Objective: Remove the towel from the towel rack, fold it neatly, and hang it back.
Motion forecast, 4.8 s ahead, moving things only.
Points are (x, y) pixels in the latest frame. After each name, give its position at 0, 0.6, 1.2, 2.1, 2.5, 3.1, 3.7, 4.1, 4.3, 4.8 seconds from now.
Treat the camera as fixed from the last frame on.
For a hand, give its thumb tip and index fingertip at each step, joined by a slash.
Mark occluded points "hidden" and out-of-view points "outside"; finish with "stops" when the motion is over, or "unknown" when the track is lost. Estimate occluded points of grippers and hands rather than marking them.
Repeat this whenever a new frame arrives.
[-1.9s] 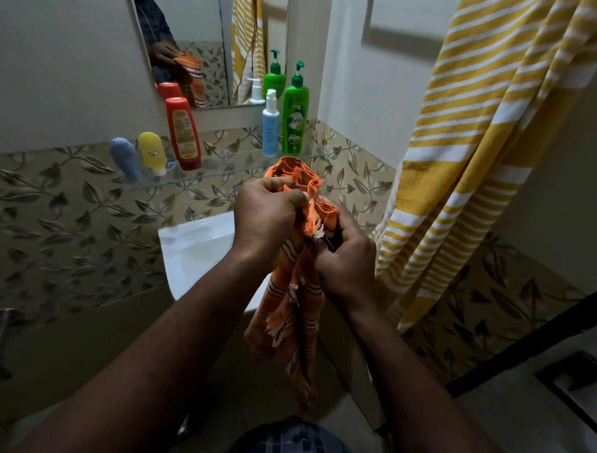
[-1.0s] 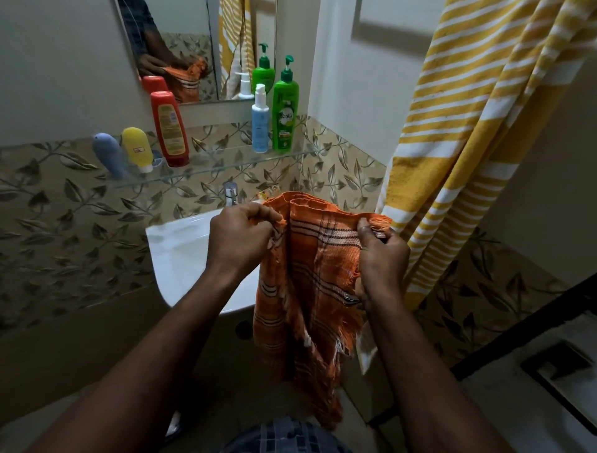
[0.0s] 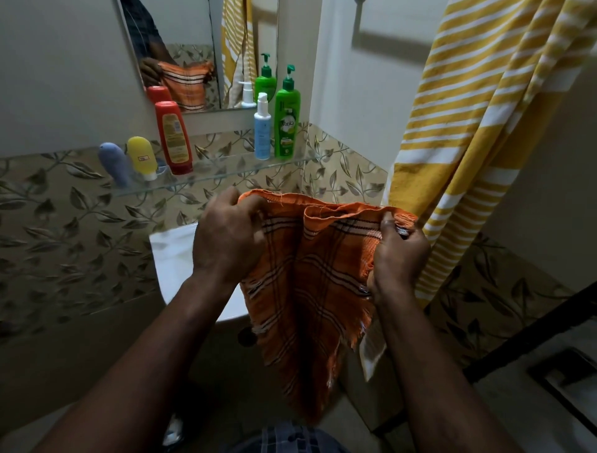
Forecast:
orange plaid towel: (308, 290) (317, 289) (310, 291) (312, 313) (337, 320) (306, 302) (312, 331) (326, 336) (317, 326) (302, 286)
left hand: (253, 216)/(262, 204) (298, 222)/(298, 206) (264, 225)/(289, 203) (306, 266)/(325, 266) (340, 284)/(360, 270) (265, 238)/(301, 210) (271, 283)/(311, 277) (309, 311)/(330, 294) (296, 281)/(307, 269) (295, 260)/(299, 228)
right hand: (386, 210)/(385, 215) (368, 204)/(368, 215) (388, 229)/(381, 214) (360, 215)/(365, 202) (363, 215)/(366, 202) (361, 229)/(365, 223) (354, 263)/(339, 249) (347, 272)/(334, 259) (346, 264)/(340, 256) (316, 251)/(321, 243)

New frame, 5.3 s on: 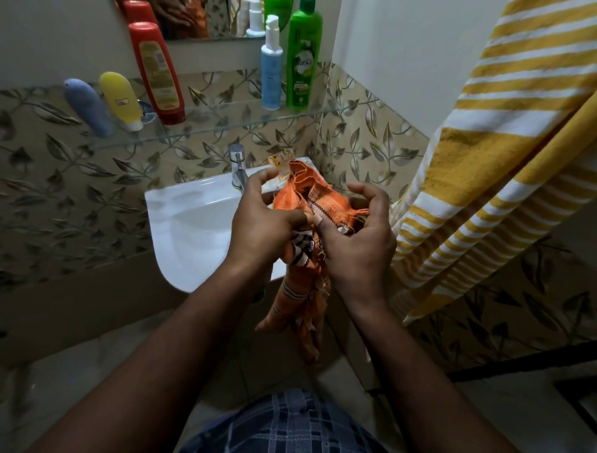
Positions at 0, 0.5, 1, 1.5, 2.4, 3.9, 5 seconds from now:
orange plaid towel: (303, 257) (302, 262) (285, 286) (293, 309) (305, 332) (324, 315) (307, 328)
left hand: (311, 218)/(281, 169) (307, 213)/(289, 197) (275, 219)/(283, 214) (276, 252)/(261, 223) (296, 275)/(310, 272) (295, 240)/(303, 251) (306, 236)/(314, 256)
right hand: (318, 216)/(350, 187) (317, 214)/(338, 201) (293, 230)/(323, 215) (322, 243)/(333, 233) (345, 261)/(360, 254) (373, 258)/(378, 244) (325, 256)/(333, 236)

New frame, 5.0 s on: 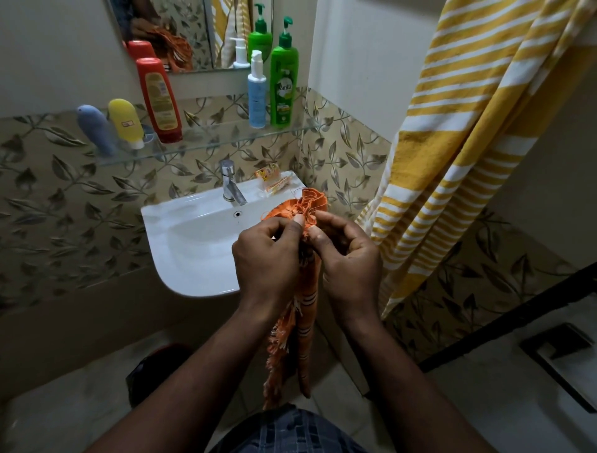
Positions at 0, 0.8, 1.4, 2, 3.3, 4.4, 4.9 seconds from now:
orange plaid towel: (304, 290) (298, 279) (300, 273) (272, 291) (278, 302) (288, 294) (267, 252)
left hand: (298, 214)/(306, 230) (221, 197)/(235, 220) (209, 194)/(233, 202) (275, 196)/(284, 222) (290, 218)/(298, 212) (293, 204)/(293, 212) (255, 137)/(245, 144)
right hand: (314, 231)/(320, 214) (393, 219)/(396, 213) (416, 209)/(410, 199) (307, 222)/(320, 207) (297, 231)/(314, 211) (298, 230)/(317, 213) (354, 305)/(342, 289)

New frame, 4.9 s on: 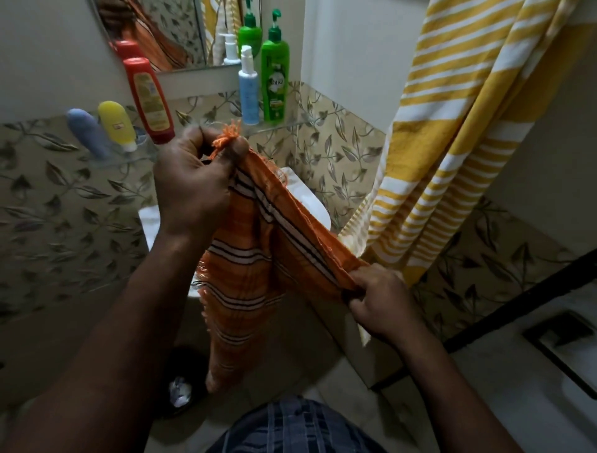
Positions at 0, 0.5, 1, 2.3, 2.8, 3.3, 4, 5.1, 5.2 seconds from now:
orange plaid towel: (261, 252) (277, 263) (280, 275) (305, 307) (303, 305) (294, 282) (287, 244) (304, 91) (304, 75)
left hand: (241, 136)/(232, 144) (192, 168)/(186, 171) (190, 186)/(184, 189) (297, 243)/(295, 225) (297, 247)/(296, 230) (290, 233)/(293, 220) (233, 114)/(235, 108) outside outside
right hand: (353, 302)/(340, 285) (387, 265)/(383, 262) (386, 234)/(391, 239) (326, 235)/(335, 241) (314, 243)/(326, 241) (342, 226)/(362, 206) (338, 115)/(329, 126) outside outside

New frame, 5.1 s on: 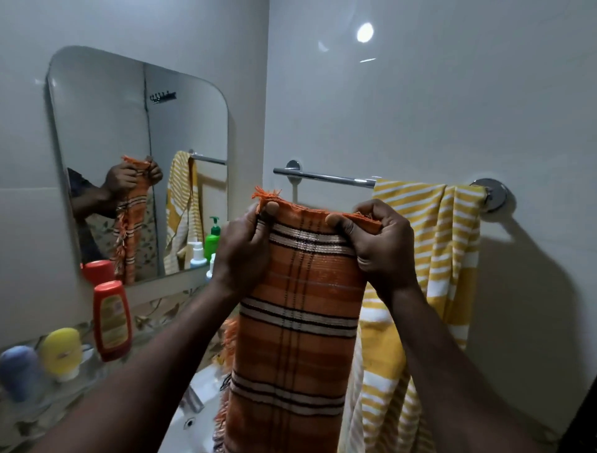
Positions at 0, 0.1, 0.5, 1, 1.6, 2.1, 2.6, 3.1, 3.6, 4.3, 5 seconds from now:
orange plaid towel: (298, 332) (295, 316) (289, 255) (301, 239) (283, 244) (288, 243) (282, 238) (286, 237) (285, 238) (285, 242) (278, 235)
left hand: (269, 203)/(270, 232) (272, 192)/(272, 218) (280, 149)/(285, 155) (304, 155)/(296, 151) (305, 154)/(295, 149) (306, 160)/(294, 175) (301, 161)/(296, 176) (300, 168)/(306, 172) (290, 190)/(295, 173) (296, 168)/(302, 170) (295, 175)/(290, 159)
right hand: (330, 216)/(348, 222) (332, 198)/(353, 209) (325, 144)/(339, 143) (322, 145)/(332, 136) (310, 176)/(313, 169) (284, 187)/(303, 166) (292, 199)/(313, 175) (289, 199)/(315, 173) (274, 212)/(309, 159) (294, 194)/(311, 165) (289, 214)/(313, 200)

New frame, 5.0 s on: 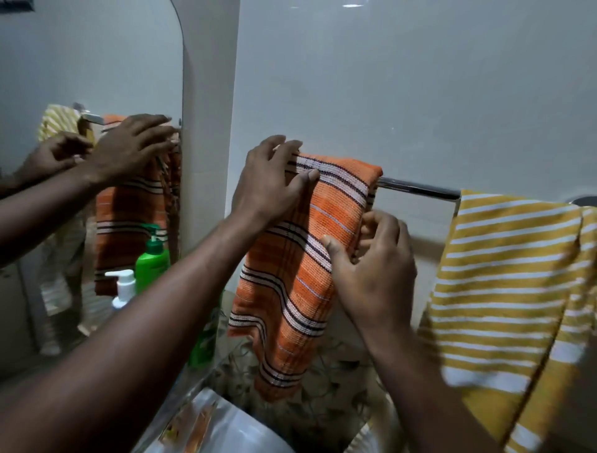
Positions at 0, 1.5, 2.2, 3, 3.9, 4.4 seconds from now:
left hand: (313, 171)/(296, 143) (235, 208)/(280, 235) (272, 267)/(277, 260) (262, 280)/(262, 271) (255, 254)/(267, 265) (267, 238)/(277, 238)
right hand: (323, 238)/(362, 217) (317, 260)/(330, 245) (301, 304)/(311, 294) (313, 303)/(323, 288) (327, 285)/(334, 268) (333, 223)/(343, 213)

